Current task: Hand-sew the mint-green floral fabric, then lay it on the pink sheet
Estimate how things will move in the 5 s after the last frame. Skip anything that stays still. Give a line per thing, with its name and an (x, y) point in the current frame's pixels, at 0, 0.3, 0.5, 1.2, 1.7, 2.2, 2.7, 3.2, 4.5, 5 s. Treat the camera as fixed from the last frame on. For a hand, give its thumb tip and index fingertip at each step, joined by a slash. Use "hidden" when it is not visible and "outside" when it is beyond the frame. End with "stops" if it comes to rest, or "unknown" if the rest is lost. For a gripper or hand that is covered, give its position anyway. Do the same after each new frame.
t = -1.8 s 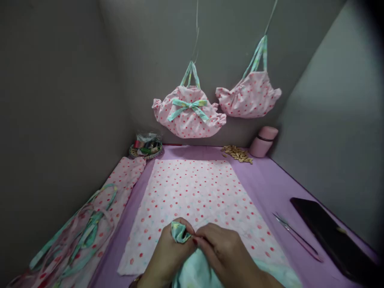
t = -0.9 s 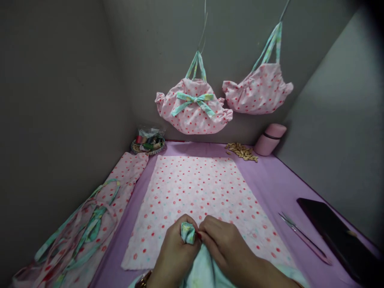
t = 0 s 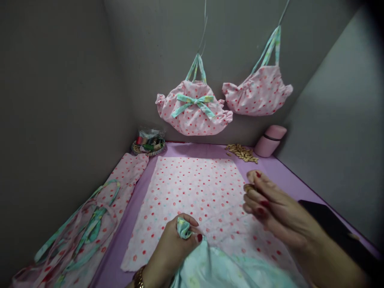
mint-green floral fabric: (211, 267) (217, 269) (216, 263) (220, 267) (222, 266) (221, 264) (233, 280) (239, 286) (205, 261) (206, 260)
sewing needle with thread: (250, 178) (225, 197) (213, 206) (226, 192) (213, 239) (214, 211) hidden hidden (206, 244) (207, 243)
left hand: (204, 236)/(196, 228) (206, 237)/(197, 228) (209, 238)/(198, 230) (212, 242)/(201, 238) (212, 245)/(202, 239) (213, 241)/(200, 238) (209, 237)/(198, 234) (212, 245)/(206, 238) (202, 237)/(196, 234) (203, 236)/(196, 234)

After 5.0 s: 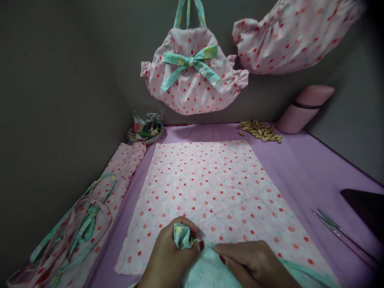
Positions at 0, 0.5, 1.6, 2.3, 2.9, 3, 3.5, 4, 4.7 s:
mint-green floral fabric: (208, 270) (209, 269) (216, 275) (219, 279) (212, 273) (212, 273) (212, 276) (215, 281) (214, 281)
sewing needle with thread: (211, 246) (210, 247) hidden (210, 242) (210, 245) (211, 245) (211, 249) (215, 257) (215, 259)
left hand: (205, 242)/(197, 237) (205, 244)/(197, 239) (201, 254)/(207, 258) (208, 253)/(206, 255) (204, 241)/(198, 241) (205, 242)/(197, 242) (210, 247)/(199, 246) (215, 254)/(200, 247) (215, 257)/(199, 248)

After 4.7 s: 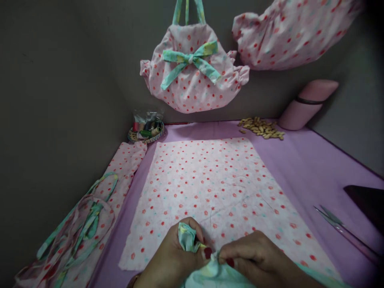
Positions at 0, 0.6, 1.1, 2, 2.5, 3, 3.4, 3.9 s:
mint-green floral fabric: (216, 275) (215, 276) (221, 284) outside (253, 286) outside outside outside
sewing needle with thread: (217, 254) (215, 249) (216, 242) (226, 239) (262, 200) (279, 190) (221, 246) hidden
left hand: (217, 253)/(201, 243) (218, 246)/(201, 239) (220, 245)/(200, 241) (221, 255)/(214, 257) (223, 262)/(218, 254) (221, 255)/(207, 239) (225, 259)/(213, 245) (224, 265)/(211, 249)
right hand: (224, 259)/(229, 286) (214, 248)/(223, 262) (216, 243)/(222, 253) (226, 235)/(230, 250) (263, 200)/(265, 206) (287, 192)/(290, 194) (223, 250)/(223, 258) unknown

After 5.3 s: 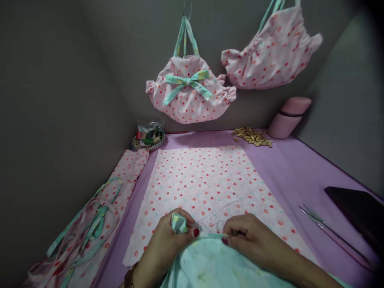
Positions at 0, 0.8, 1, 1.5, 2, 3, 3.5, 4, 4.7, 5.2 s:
mint-green floral fabric: (215, 263) (212, 259) (210, 257) (196, 248) (202, 250) (210, 252) (209, 252) (209, 251) (210, 253) (211, 254)
left hand: (201, 230)/(192, 225) (196, 225)/(195, 223) (193, 220)/(193, 220) (179, 207)/(170, 212) (179, 207)/(174, 221) (197, 222)/(178, 230) (197, 221)/(184, 223) (193, 219)/(192, 223) (195, 224)/(196, 216) (200, 223)/(195, 222)
right hand: (227, 238)/(233, 251) (225, 227)/(229, 240) (227, 227)/(231, 239) (226, 225)/(233, 239) (225, 227)/(231, 238) (226, 228)/(229, 240) (225, 227)/(229, 240) (224, 226)/(229, 240) (225, 230)/(229, 243) (226, 230)/(229, 243)

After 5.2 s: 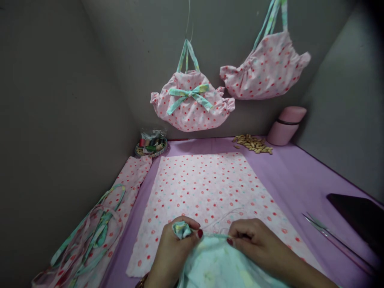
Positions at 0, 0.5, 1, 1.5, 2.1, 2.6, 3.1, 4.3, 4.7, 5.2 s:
mint-green floral fabric: (215, 263) (220, 266) (209, 261) (201, 257) (199, 251) (200, 253) (200, 253) (208, 264) (213, 272) (208, 257)
sewing needle with thread: hidden (231, 207) (206, 228) (205, 231) (206, 234) (204, 234) (202, 234) (202, 234) (199, 234) (199, 227)
left hand: (204, 230)/(199, 229) (200, 229)/(196, 228) (198, 229)/(193, 229) (196, 228)/(193, 227) (196, 227)/(193, 226) (195, 228)/(193, 228) (196, 229)/(193, 228) (205, 257)/(207, 257) (207, 258)/(209, 256) (191, 242)/(201, 239)
right hand: (230, 238)/(233, 251) (228, 203)/(234, 214) (207, 226)/(209, 234) (211, 230)/(211, 245) (210, 236)/(218, 253) (209, 236)/(210, 255) (210, 237)/(212, 256) (207, 238)/(207, 255) (207, 238)/(206, 254) (207, 232)/(199, 241)

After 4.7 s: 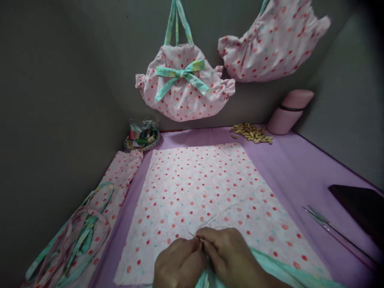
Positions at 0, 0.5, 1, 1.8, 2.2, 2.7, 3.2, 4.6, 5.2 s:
mint-green floral fabric: (209, 278) (203, 264) (199, 262) (200, 265) (201, 265) (198, 265) (202, 266) (204, 279) (216, 283)
sewing needle with thread: (193, 234) (194, 228) (196, 232) (196, 237) (198, 240) (199, 241) (199, 238) (195, 231) (209, 235)
left hand: (202, 267)/(204, 261) (184, 248)/(195, 246) (189, 234)/(188, 238) (194, 235)/(181, 240) (196, 237)/(181, 238) (197, 238)/(180, 239) (196, 236)/(180, 236) (201, 238)/(187, 238) (209, 248)/(197, 249)
right hand: (202, 239)/(202, 256) (202, 234)/(193, 243) (203, 237)/(197, 255) (203, 243)/(198, 262) (206, 243)/(197, 256) (203, 244)/(201, 260) (203, 238)/(204, 253) (201, 233)/(199, 228) (206, 226)/(212, 240)

